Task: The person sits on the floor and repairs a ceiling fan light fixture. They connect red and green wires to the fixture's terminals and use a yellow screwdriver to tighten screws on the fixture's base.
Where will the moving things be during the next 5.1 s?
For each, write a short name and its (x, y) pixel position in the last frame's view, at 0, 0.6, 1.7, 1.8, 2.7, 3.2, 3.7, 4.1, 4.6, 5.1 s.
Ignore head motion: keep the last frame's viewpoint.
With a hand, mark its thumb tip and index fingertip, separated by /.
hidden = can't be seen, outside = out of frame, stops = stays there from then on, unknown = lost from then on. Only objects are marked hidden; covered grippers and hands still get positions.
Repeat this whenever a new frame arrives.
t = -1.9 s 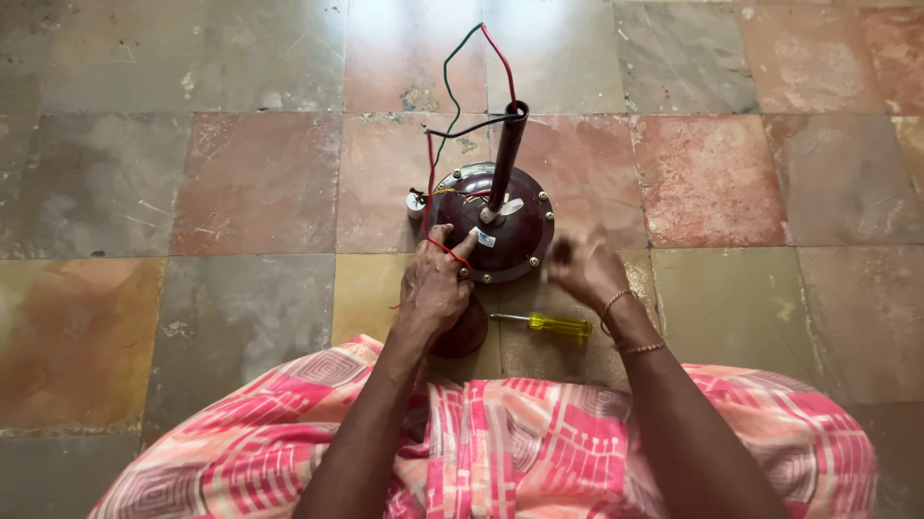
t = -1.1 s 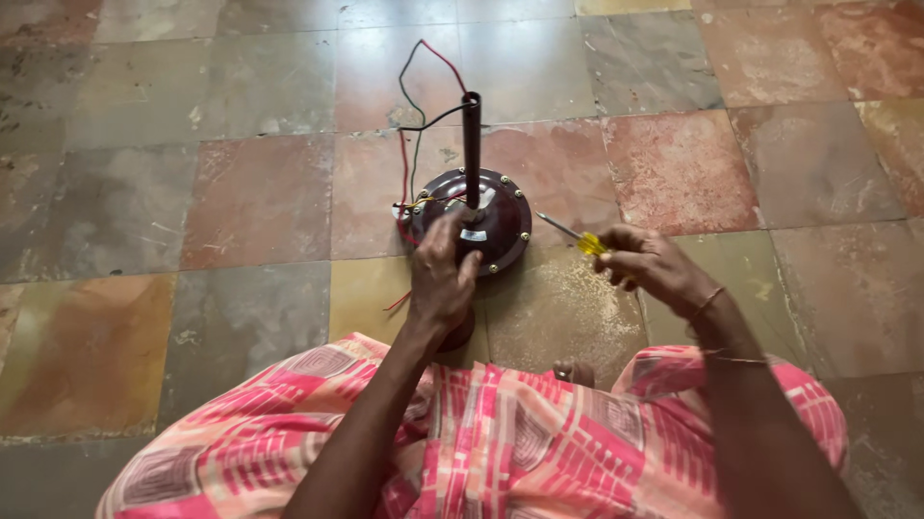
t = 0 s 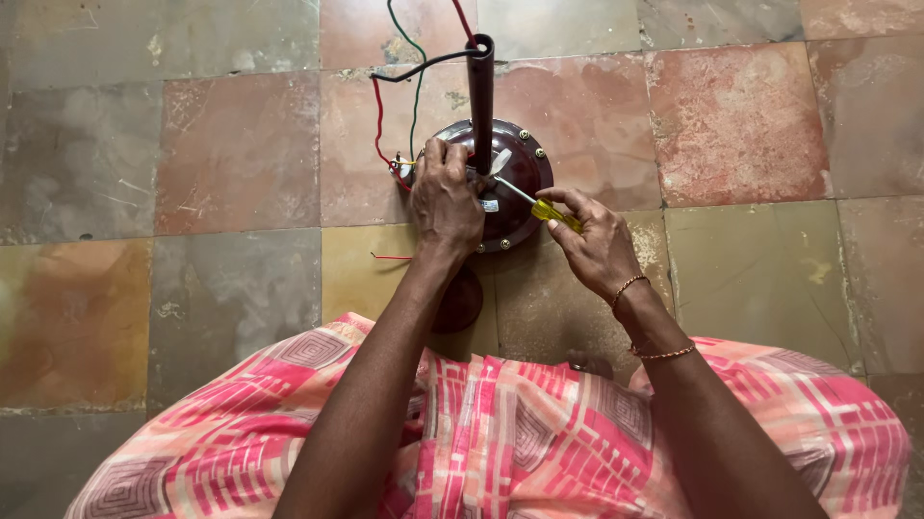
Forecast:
yellow-handled screwdriver: (544, 211) (542, 212) (529, 221) (530, 220) (537, 229) (543, 201) (556, 212) stops
left hand: (473, 177)/(469, 160) (474, 180)/(470, 157) (475, 180)/(469, 155) (475, 180)/(470, 156) (500, 182)/(477, 148) (494, 187)/(487, 161) (497, 191)/(482, 169) (490, 194)/(482, 178) stops
right hand: (548, 221)/(542, 194) (548, 224)/(543, 197) (536, 221)/(520, 209) (538, 219)/(521, 209) (547, 239)/(529, 228) (544, 227)/(548, 190) (557, 230)/(557, 203) stops

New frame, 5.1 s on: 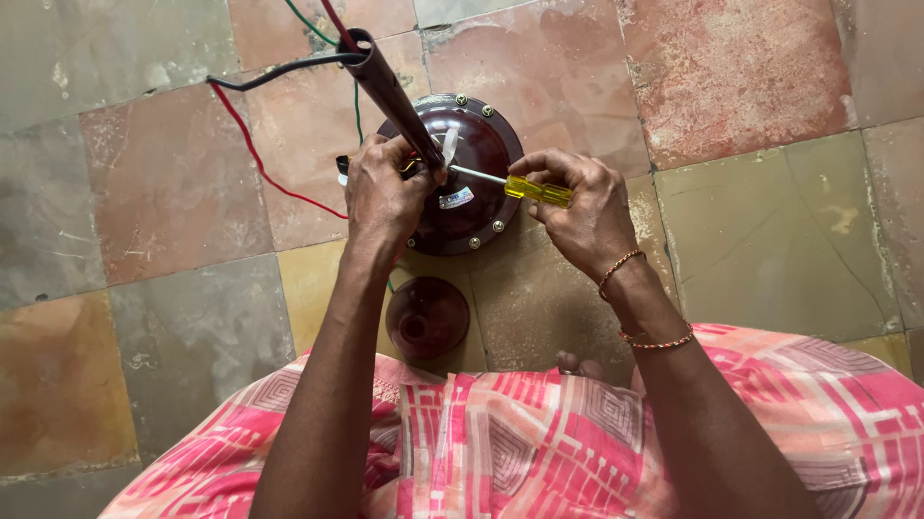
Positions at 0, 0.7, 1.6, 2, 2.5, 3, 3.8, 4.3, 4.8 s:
yellow-handled screwdriver: (518, 187) (517, 188) (509, 197) (506, 200) (494, 205) (473, 219) (462, 240) (433, 240) (429, 240)
maroon ceiling fan motor with downrod and wires: (448, 173) (447, 174) (445, 172) (447, 173) (444, 176) (424, 190) (408, 234) stops
left hand: (443, 175)/(433, 153) (441, 177)/(432, 154) (437, 175)/(434, 146) (434, 175)/(434, 146) (421, 177)/(429, 149) (408, 179)/(394, 170) (341, 226)/(354, 226) (312, 238)/(337, 233) (327, 237)/(352, 232)
right hand: (530, 206)/(517, 174) (526, 208)/(517, 174) (517, 221)/(507, 185) (516, 220)/(505, 190) (503, 218)/(498, 194) (478, 229)/(470, 201) (469, 262)/(460, 231) (450, 244)/(432, 226) (450, 243)/(427, 224)

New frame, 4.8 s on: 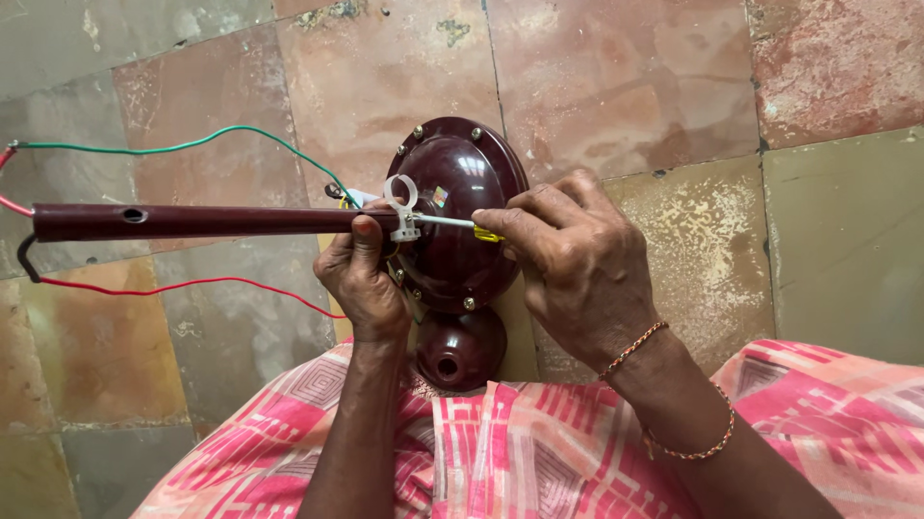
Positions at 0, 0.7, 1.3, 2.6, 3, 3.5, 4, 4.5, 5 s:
yellow-handled screwdriver: (485, 231) (485, 236) (498, 231) (530, 225) (528, 231) (536, 229) (533, 233) (539, 243) (538, 234)
maroon ceiling fan motor with downrod and wires: (450, 215) (450, 219) (452, 217) (462, 218) (461, 218) (465, 219) stops
left hand: (362, 218)/(389, 208) (368, 222)/(391, 212) (387, 220)/(403, 209) (435, 219)/(437, 204) (437, 222)/(440, 206) (451, 221)/(448, 207) (445, 219)/(448, 202) (457, 210)/(455, 200) (455, 212)/(455, 201)
right hand: (511, 234)/(483, 211) (509, 247)/(483, 216) (511, 234)/(495, 214) (530, 237)/(532, 215) (527, 247)/(531, 227) (531, 240)/(542, 225) (531, 239)/(540, 249) (529, 272)/(534, 233) (533, 245)/(531, 232)

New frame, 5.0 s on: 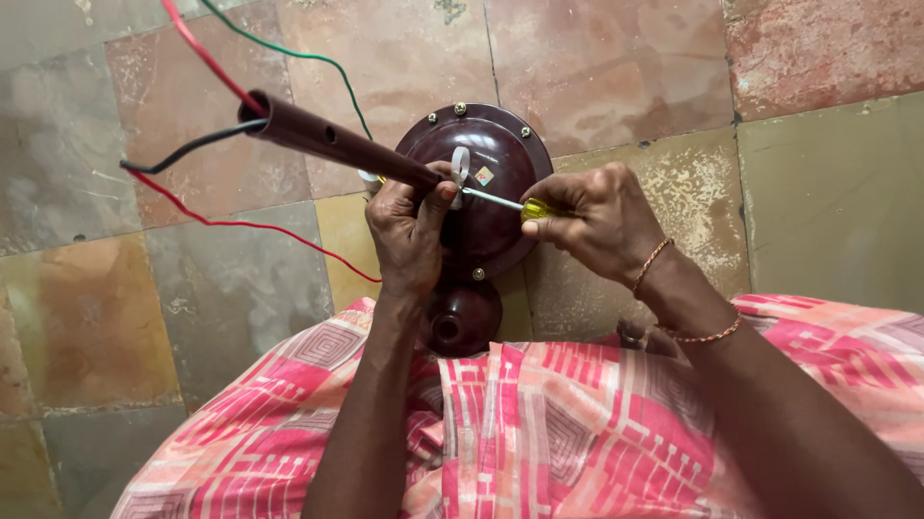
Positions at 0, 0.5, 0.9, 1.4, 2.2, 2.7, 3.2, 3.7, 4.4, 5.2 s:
yellow-handled screwdriver: (533, 211) (530, 228) (543, 201) (540, 189) (545, 202) (539, 189) (528, 183) (551, 197) (545, 195) (530, 199)
left hand: (456, 183)/(455, 176) (462, 180)/(459, 173) (485, 212)/(461, 151) (474, 190)/(463, 157) (480, 195)/(466, 156) (463, 200)/(439, 166) (465, 200)/(463, 172) (492, 196)/(465, 165) (482, 209)/(472, 173) (477, 206)/(470, 168)
right hand: (528, 221)/(526, 209) (531, 215)/(516, 236) (530, 217)/(536, 191) (540, 176)/(538, 190) (526, 218)/(528, 195) (522, 213)/(523, 184) (524, 195)/(519, 180) (537, 205)/(536, 172) (531, 208)/(519, 191) (533, 202)/(524, 189)

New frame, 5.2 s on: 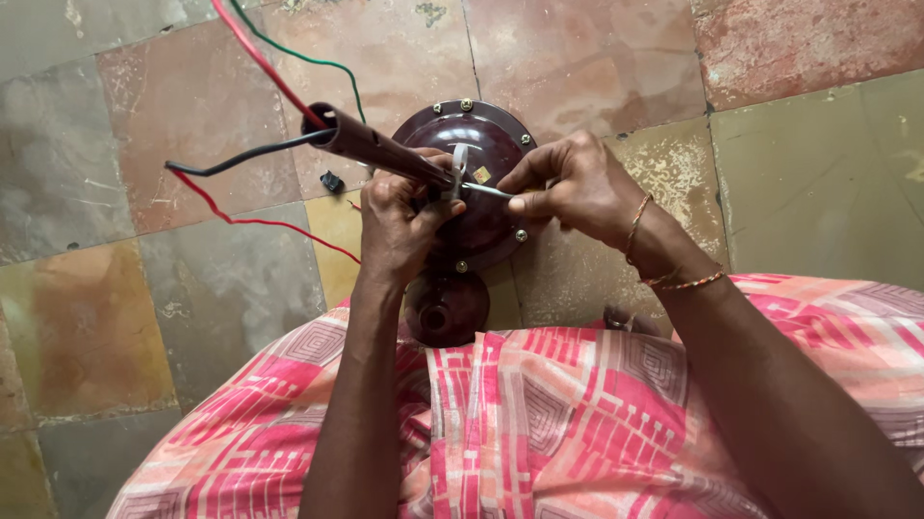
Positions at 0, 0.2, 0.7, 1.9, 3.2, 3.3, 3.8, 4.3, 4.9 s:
yellow-handled screwdriver: (511, 196) (526, 189) (528, 186) (527, 189) (549, 219) (542, 223) (546, 217) (548, 236) (549, 246)
left hand: (459, 205)/(451, 167) (460, 205)/(453, 163) (422, 272)/(399, 220) (494, 206)/(499, 161) (542, 230)/(533, 185) (531, 236)/(520, 188) (521, 205)/(521, 218) (542, 201)/(535, 212) (535, 204)/(531, 201)
right hand: (514, 199)/(505, 187) (507, 209)/(504, 189) (510, 198)/(514, 186) (546, 197)/(542, 173) (568, 244)/(562, 220) (559, 254)/(555, 232) (549, 246)/(555, 219) (542, 269)/(558, 225) (555, 275)/(565, 255)

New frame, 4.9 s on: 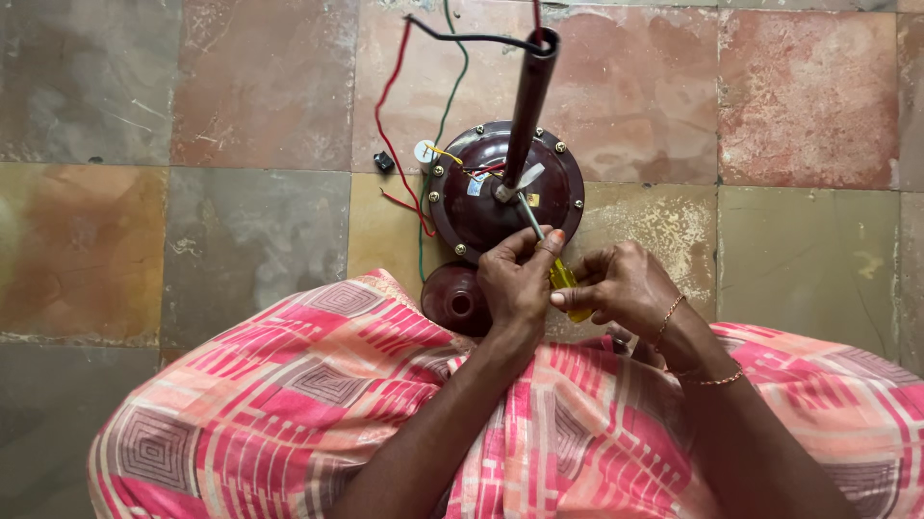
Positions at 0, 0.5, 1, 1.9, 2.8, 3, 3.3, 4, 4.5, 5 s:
yellow-handled screwdriver: (559, 271) (567, 263) (572, 255) (573, 250) (565, 251) (567, 253) (567, 253) (574, 235) (564, 250) (575, 238)
left hand: (556, 232)/(550, 230) (570, 241)/(563, 233) (573, 242)/(567, 225) (573, 243)/(566, 223) (506, 216)/(496, 194) (505, 213)/(497, 193) (505, 215)/(498, 194) (501, 209)/(498, 189) stops
right hand: (561, 297)/(568, 283) (564, 305)/(581, 283) (580, 289)/(594, 273) (577, 292)/(598, 260) (578, 277)/(570, 257) (583, 274)/(572, 257) (571, 288)/(581, 262) (579, 253)/(580, 232) (567, 251)/(555, 258) (570, 242)/(576, 228)

